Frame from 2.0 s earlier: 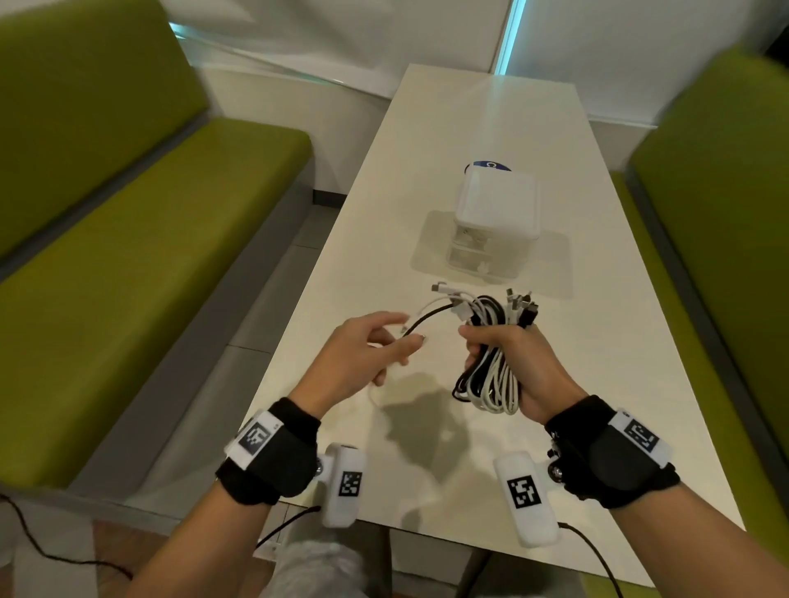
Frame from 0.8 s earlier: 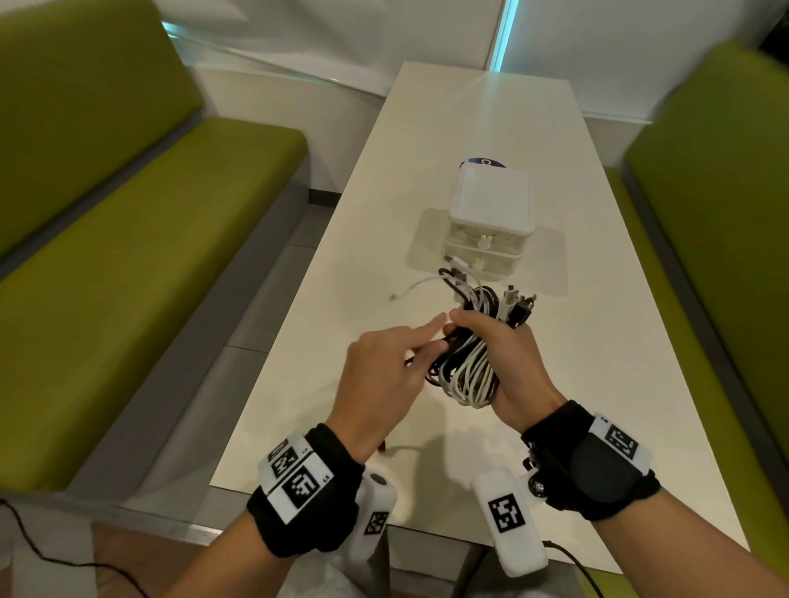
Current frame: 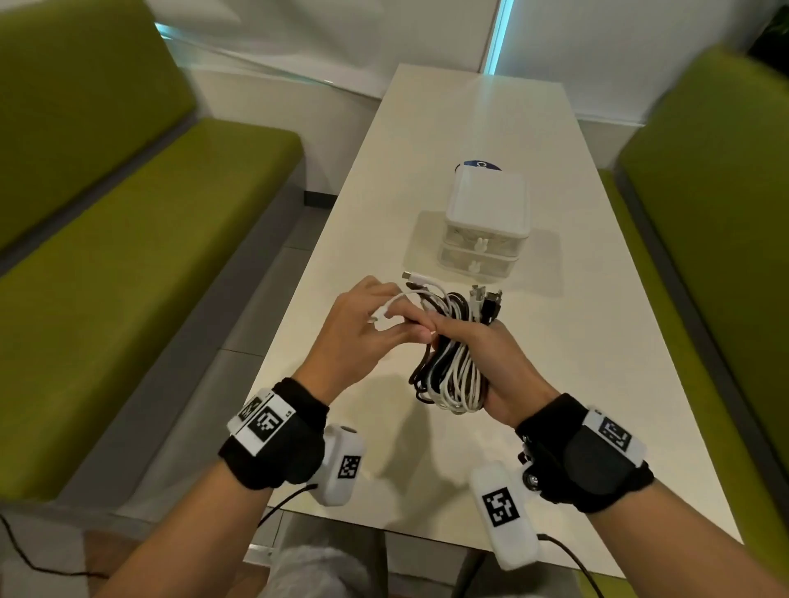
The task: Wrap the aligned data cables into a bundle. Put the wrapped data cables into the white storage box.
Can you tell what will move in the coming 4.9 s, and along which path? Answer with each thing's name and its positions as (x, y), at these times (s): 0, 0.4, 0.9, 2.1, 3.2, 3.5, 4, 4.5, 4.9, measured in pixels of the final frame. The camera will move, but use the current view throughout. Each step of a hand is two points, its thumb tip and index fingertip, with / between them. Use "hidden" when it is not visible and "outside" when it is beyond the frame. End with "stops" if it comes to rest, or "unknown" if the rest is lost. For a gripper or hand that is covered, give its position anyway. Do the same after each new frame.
bundle of black and white data cables: (454, 350) (465, 375) (461, 393) (520, 237) (518, 310) (510, 307) (519, 305) (506, 272) (502, 290)
left hand: (435, 336)/(432, 325) (453, 355)/(425, 275) (451, 397)/(463, 346) (485, 256)/(468, 260) (500, 279)/(496, 276) (490, 254)/(500, 270) (495, 268)/(494, 244) (478, 235)/(502, 257) (475, 257)/(480, 228)
right hand: (424, 316)/(416, 323) (416, 367)/(417, 363) (436, 430)/(440, 406) (503, 243)/(504, 234) (489, 309)/(490, 299) (487, 301)/(489, 293) (489, 301)/(486, 290) (479, 268)/(479, 259) (470, 287)/(469, 263)

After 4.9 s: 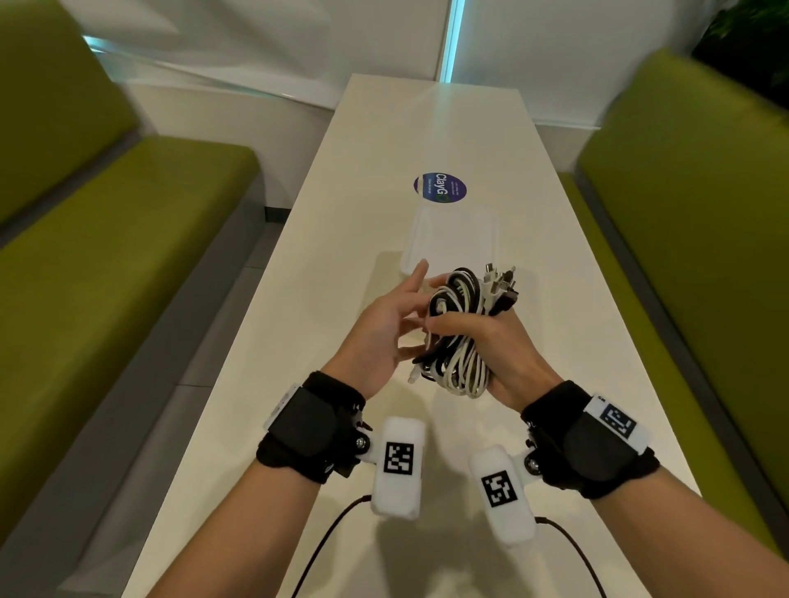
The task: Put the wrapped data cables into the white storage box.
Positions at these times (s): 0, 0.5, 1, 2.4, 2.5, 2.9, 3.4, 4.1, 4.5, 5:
bundle of black and white data cables: (461, 332) (483, 260) (474, 279) (488, 387) (481, 388) (458, 379) (457, 380) (422, 404) (426, 398) (423, 380)
white storage box with drawers: (448, 249) (434, 262) (435, 251) (439, 317) (439, 317) (439, 317) (439, 317) (439, 317) (430, 321) (425, 316)
left hand: (430, 294)/(434, 257) (446, 348)/(457, 329) (448, 351)/(436, 334) (441, 388)/(453, 375) (445, 383)/(468, 372) (428, 359)/(460, 365) (389, 411)/(418, 378) (392, 457)/(422, 459) (399, 378)/(402, 319) (383, 360)/(408, 321)
right hand: (426, 330)/(422, 303) (458, 257)/(467, 248) (449, 278)/(455, 274) (457, 384)/(466, 378) (449, 390)/(453, 383) (435, 370)/(436, 373) (438, 379)/(451, 378) (403, 415)/(405, 403) (421, 416)/(428, 402) (444, 408)/(458, 377)

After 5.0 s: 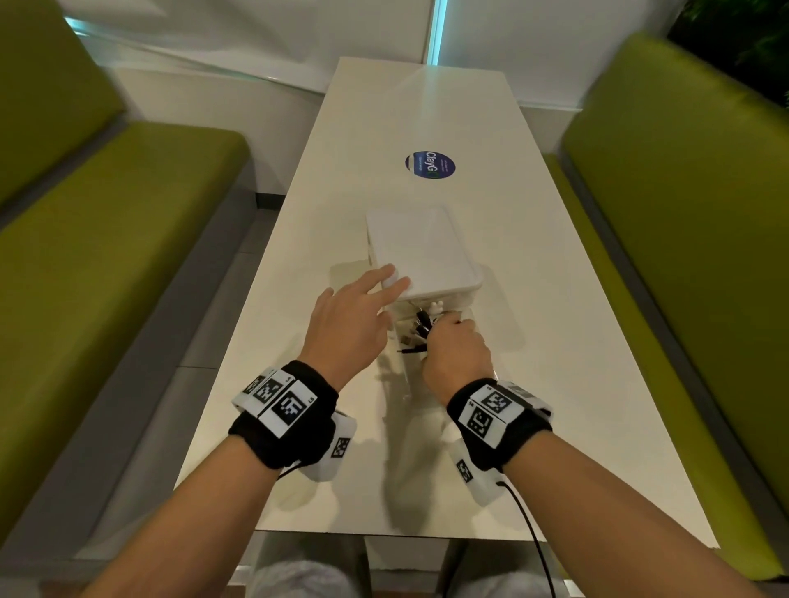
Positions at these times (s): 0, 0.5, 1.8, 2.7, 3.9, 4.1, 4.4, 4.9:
bundle of black and white data cables: (420, 332) (424, 336) (426, 361) (429, 346) (422, 342) (421, 333) (421, 333) (406, 337)
left hand: (385, 310)/(406, 275) (429, 331)/(409, 278) (403, 336)/(407, 288) (420, 349)/(408, 285) (407, 313)/(405, 289) (406, 312)/(406, 285) (405, 321)/(405, 274) (384, 314)/(388, 327)
right hand: (439, 355)/(452, 328) (414, 357)/(449, 324) (419, 384)/(422, 324) (414, 370)/(428, 323) (437, 389)/(434, 321) (427, 373)/(433, 268) (422, 360)/(432, 268) (409, 354)/(407, 277)

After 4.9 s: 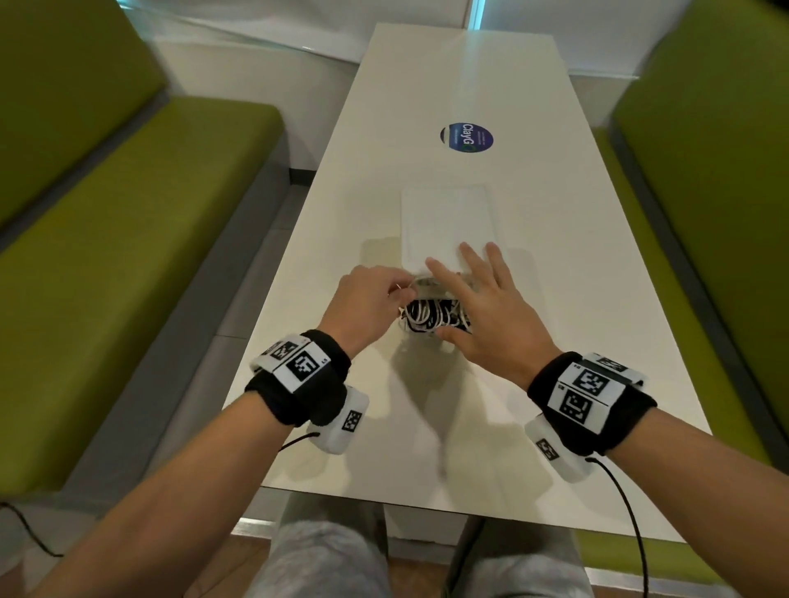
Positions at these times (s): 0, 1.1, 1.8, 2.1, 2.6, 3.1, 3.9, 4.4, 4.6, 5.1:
bundle of black and white data cables: (433, 314) (448, 327) (449, 322) (453, 320) (448, 310) (449, 302) (444, 287) (447, 284) (446, 283) (441, 277)
white storage box with drawers: (448, 239) (448, 246) (446, 247) (448, 248) (455, 242) (452, 232) (455, 227) stops
left hand: (411, 290)/(415, 303) (418, 329)/(417, 335) (422, 307)/(420, 316) (432, 307)/(421, 318) (431, 312)/(424, 312) (438, 311)/(432, 308) (391, 305)/(417, 295) (408, 282)/(423, 278) (413, 283)/(419, 285) (422, 304)/(423, 217)
right hand: (435, 331)/(437, 252) (461, 301)/(443, 290) (475, 300)/(459, 290) (499, 324)/(488, 325) (463, 348)/(472, 316) (472, 326)/(471, 310) (478, 308)/(468, 296) (471, 308)/(462, 247) (478, 300)/(468, 245) (474, 290)/(464, 244)

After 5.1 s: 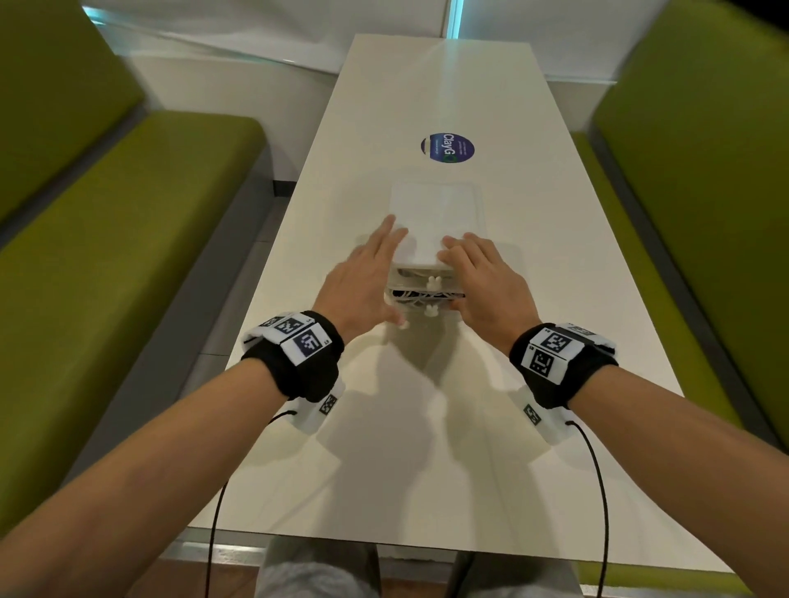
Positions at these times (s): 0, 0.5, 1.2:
left hand: (406, 324)/(402, 234) (396, 296)/(406, 246) (413, 297)/(394, 266)
right hand: (459, 307)/(446, 261) (461, 298)/(445, 263) (472, 301)/(477, 277)

